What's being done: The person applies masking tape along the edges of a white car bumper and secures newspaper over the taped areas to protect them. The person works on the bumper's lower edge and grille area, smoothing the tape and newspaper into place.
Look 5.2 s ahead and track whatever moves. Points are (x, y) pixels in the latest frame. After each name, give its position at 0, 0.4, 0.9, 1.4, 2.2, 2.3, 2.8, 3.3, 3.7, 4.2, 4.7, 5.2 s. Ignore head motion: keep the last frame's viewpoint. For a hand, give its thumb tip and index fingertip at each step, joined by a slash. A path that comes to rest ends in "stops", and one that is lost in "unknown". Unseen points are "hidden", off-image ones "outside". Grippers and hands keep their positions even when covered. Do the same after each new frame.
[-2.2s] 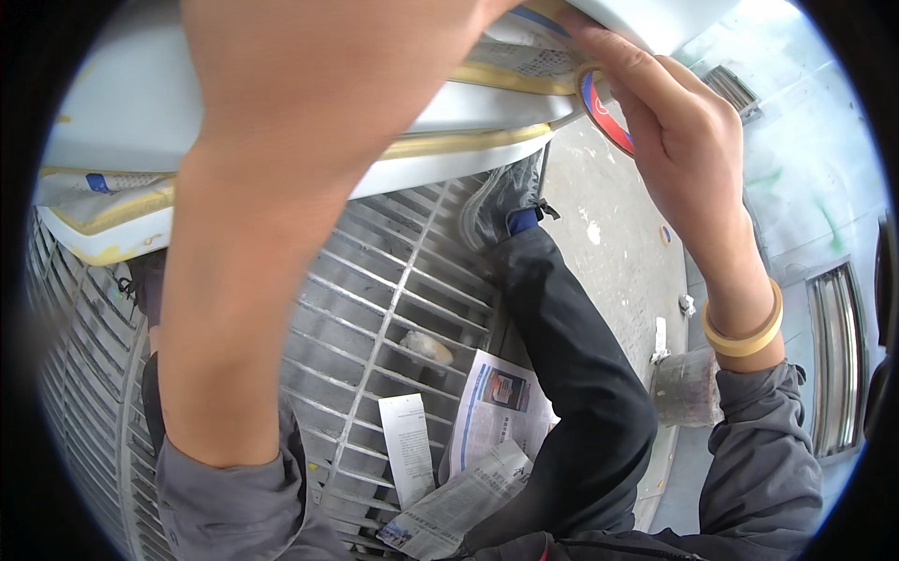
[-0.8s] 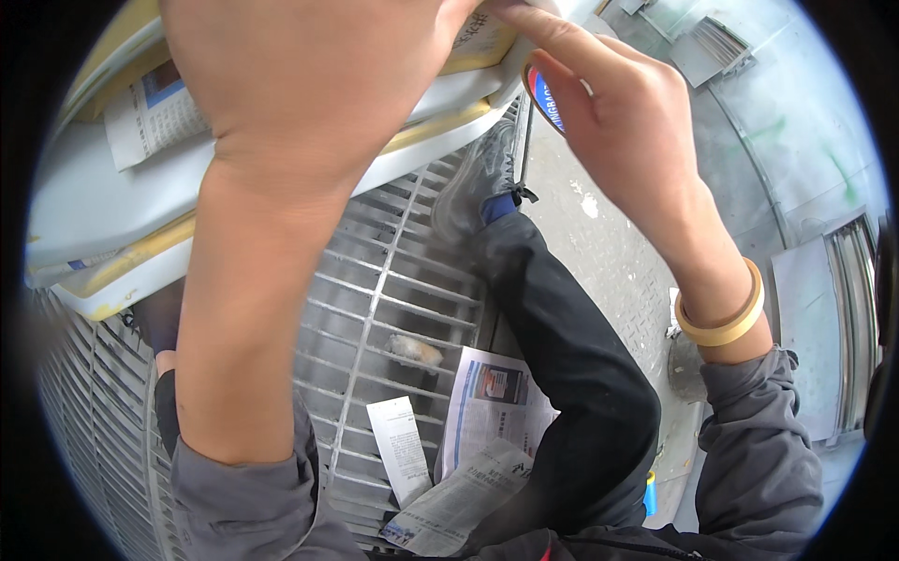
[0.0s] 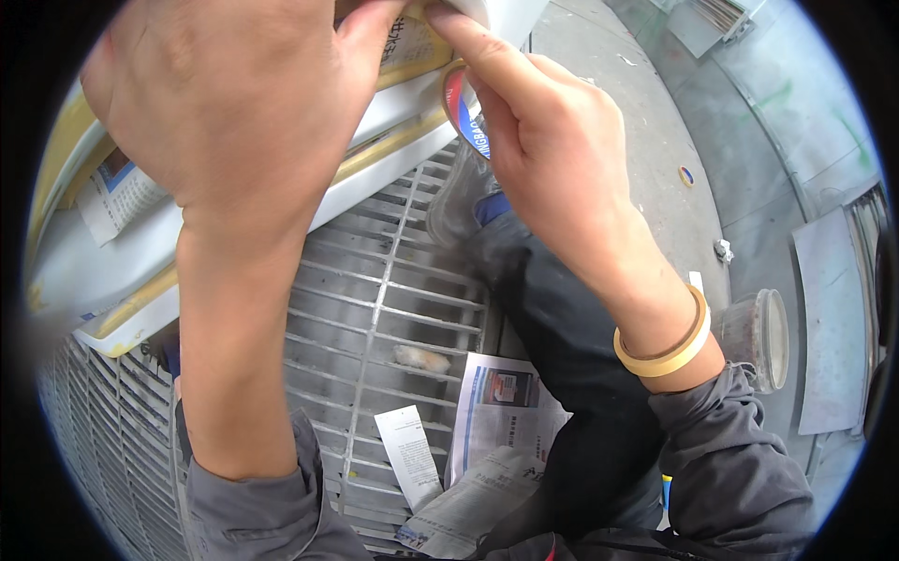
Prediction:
masking tape roll with red and blue core: (471, 112) (464, 108) (455, 128) (451, 154) (446, 188) (458, 200) (499, 305) (492, 301) (496, 301) (493, 299) stops
long strip of yellow masking tape: (416, 10) (430, 23) (425, 25) (423, 50) (440, 57) (439, 58) (430, 47) (406, 29) (424, 54) (417, 28) stops
right hand: (475, 94)/(439, 25) (476, 87)/(439, 30) (453, 112)/(445, 53) (446, 93)/(436, 57) (453, 123)/(458, 133) (455, 131)/(457, 143) (470, 275)/(467, 284) (464, 274)/(461, 284) (469, 271)/(464, 281) (468, 269)/(464, 279) (471, 267)/(466, 277) (480, 254)/(470, 266)

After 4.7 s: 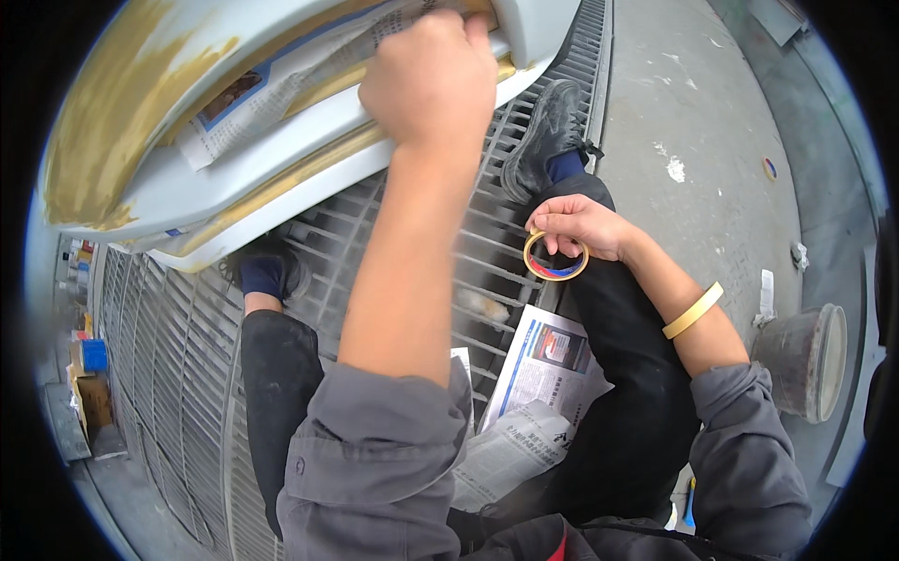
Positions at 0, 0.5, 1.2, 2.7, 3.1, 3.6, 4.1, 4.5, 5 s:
masking tape roll with red and blue core: (556, 254) (555, 250) (581, 236) (553, 269) (491, 280) (373, 170) (365, 166) (305, 163) (318, 171)
newspaper piece with blue-framed photo: (292, 77) (292, 77) (292, 77) (292, 77) (292, 77) (329, 50) (327, 49) (293, 69) (298, 56)
left hand: (479, 22)/(453, 44) outside/(478, 23) (378, 2)/(418, 4) (213, 79)/(256, 64) (174, 175)/(198, 155) (239, 134)/(237, 118) (209, 142)/(203, 132) (247, 138)/(256, 124) (240, 114)/(247, 115)
right hand: (537, 221)/(532, 231) (546, 210)/(536, 221) (581, 191)/(565, 198) (543, 239)/(530, 246) (469, 240)/(458, 224) (314, 121)/(338, 118) (300, 108)/(334, 110) (264, 115)/(269, 93) (267, 116)/(276, 95)

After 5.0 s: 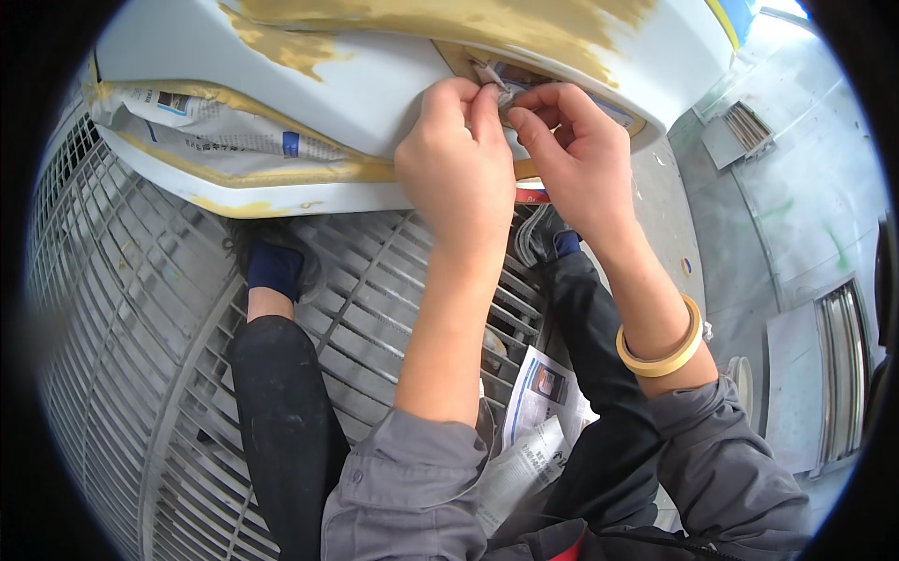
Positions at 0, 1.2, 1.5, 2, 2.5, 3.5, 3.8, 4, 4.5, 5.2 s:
masking tape roll with red and blue core: (532, 185) (488, 191) (499, 202) (516, 220) (518, 186) (487, 266) (496, 198) (497, 166) (517, 205) (472, 161)
newspaper piece with blue-framed photo: (523, 84) (564, 107) (555, 109) (557, 108) (568, 109) (569, 110) (566, 108) (570, 102) (569, 109) (594, 118)
short strip of yellow masking tape: hidden hidden hidden hidden (504, 155) (483, 158) (479, 153) (486, 126) (483, 126) (463, 60)
left hand: (487, 93)/(478, 96) (458, 66)/(433, 87) (447, 127)/(461, 112) (420, 140)/(460, 106) (458, 125)/(457, 122) (457, 133)/(455, 126) (457, 127)/(448, 124) (462, 123)/(454, 118) (457, 96)/(450, 93) (445, 59)/(437, 53)
right hand: (516, 117)/(521, 105) (503, 130)/(492, 83) (492, 137)/(480, 74) (521, 157)/(513, 132) (507, 196)/(517, 144) (501, 213)/(489, 220) (505, 131)/(470, 122) (509, 93)/(473, 91) (504, 144)/(473, 135) (469, 76)/(462, 111)

